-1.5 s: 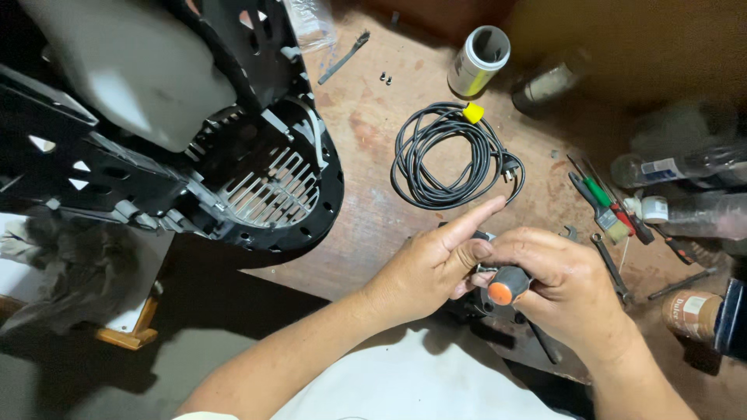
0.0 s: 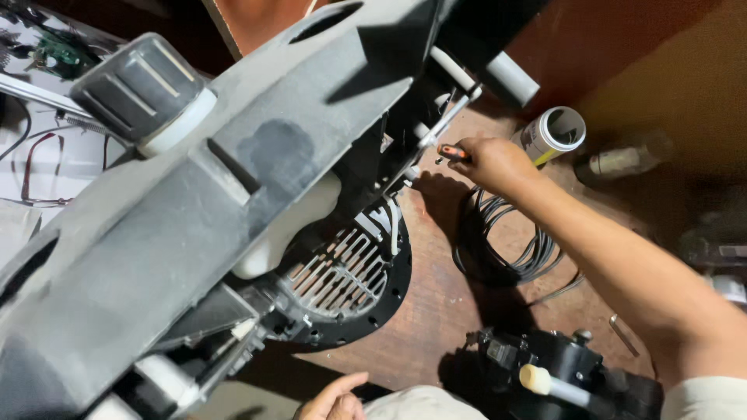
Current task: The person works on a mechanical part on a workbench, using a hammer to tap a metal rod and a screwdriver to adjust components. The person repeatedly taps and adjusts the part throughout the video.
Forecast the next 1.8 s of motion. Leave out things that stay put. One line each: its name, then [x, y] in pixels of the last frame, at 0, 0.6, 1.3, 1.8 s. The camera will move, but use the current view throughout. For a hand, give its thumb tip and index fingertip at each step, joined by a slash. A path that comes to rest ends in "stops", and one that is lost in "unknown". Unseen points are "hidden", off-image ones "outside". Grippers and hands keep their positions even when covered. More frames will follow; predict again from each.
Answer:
orange and black screwdriver: [455, 153] outside [635, 352] [645, 375]
right hand: [453, 166]/[462, 157] outside [601, 352]/[619, 345] [590, 396]/[586, 385]

